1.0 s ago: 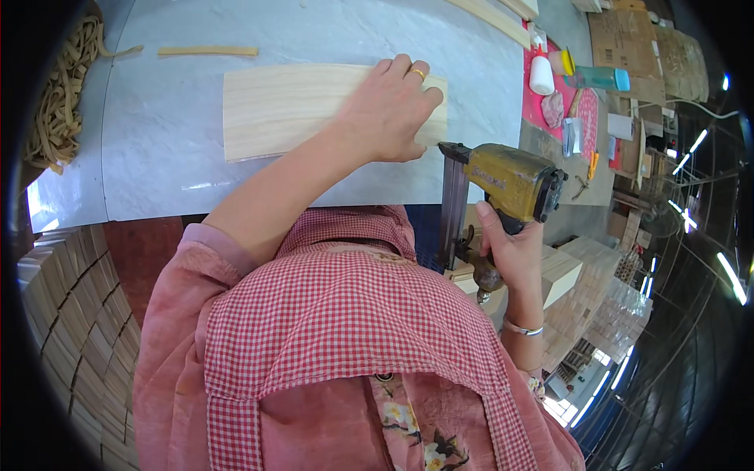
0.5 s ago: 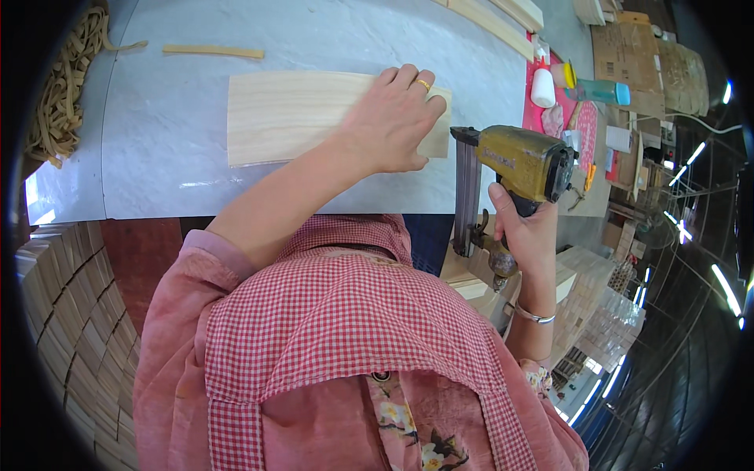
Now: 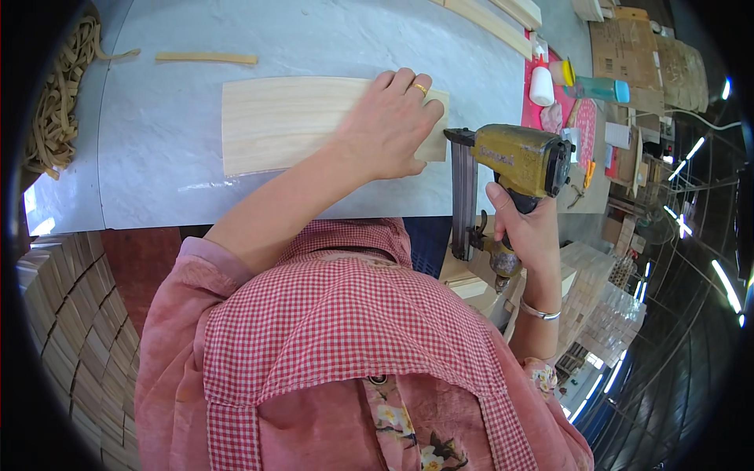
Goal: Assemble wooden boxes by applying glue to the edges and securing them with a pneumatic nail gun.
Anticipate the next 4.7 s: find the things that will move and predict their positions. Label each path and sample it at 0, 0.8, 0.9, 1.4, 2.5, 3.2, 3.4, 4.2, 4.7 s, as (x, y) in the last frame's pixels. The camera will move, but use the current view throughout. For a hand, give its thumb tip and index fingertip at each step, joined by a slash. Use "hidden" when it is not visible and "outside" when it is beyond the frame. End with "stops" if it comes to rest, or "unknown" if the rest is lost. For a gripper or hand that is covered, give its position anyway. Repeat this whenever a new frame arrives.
yellow pneumatic nail gun: (515, 161) (517, 115) (517, 115) (538, 150) (514, 175) (515, 187) (507, 189) (447, 197) (452, 159)
pale wooden box frame: (332, 124) (332, 127) (332, 127) (337, 120) (406, 118) (407, 121) (415, 123) (411, 118) (400, 114)
left hand: (415, 151)/(421, 113) (416, 154)/(418, 112) (416, 154)/(418, 112) (266, 159)/(275, 80) (345, 141)/(368, 78) (350, 142)/(372, 77) (342, 156)/(364, 86) (346, 157)/(368, 93) (351, 160)/(360, 74)
right hand: (492, 186)/(497, 190) (500, 141)/(505, 149) (501, 141)/(506, 149) (517, 173)/(520, 177) (497, 204)/(501, 205) (490, 211)/(495, 208) (482, 214)/(490, 209) (422, 234)/(434, 207) (425, 210)/(438, 182)

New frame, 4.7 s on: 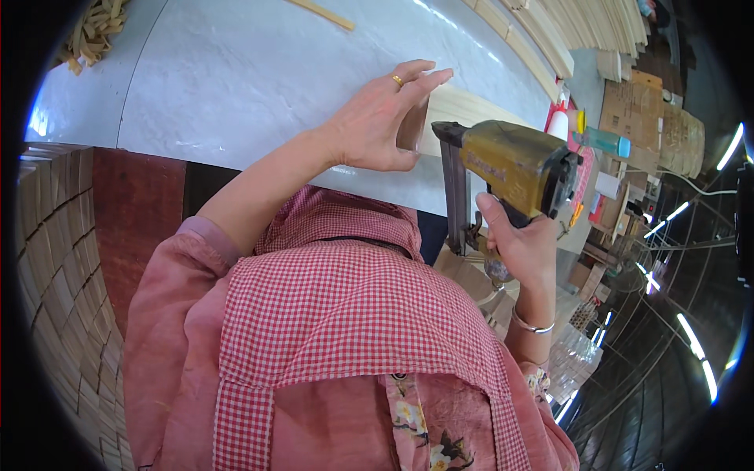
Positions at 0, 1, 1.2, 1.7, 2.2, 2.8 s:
yellow pneumatic nail gun: (510, 168) (521, 121) (521, 113) (523, 96) (560, 128) (553, 134)
pale wooden box frame: (469, 120) (454, 127) (453, 125) (456, 125) (471, 134) (461, 132)
left hand: (408, 148)/(449, 76) (418, 133)/(399, 55) (419, 135)/(401, 57) (418, 135)/(401, 58) (447, 153)/(461, 116) (455, 157)/(469, 125)
right hand: (480, 205)/(491, 185) (501, 157)/(509, 148) (503, 146)/(511, 139) (511, 131)/(520, 123) (546, 152)/(551, 150) (541, 155)/(544, 157)

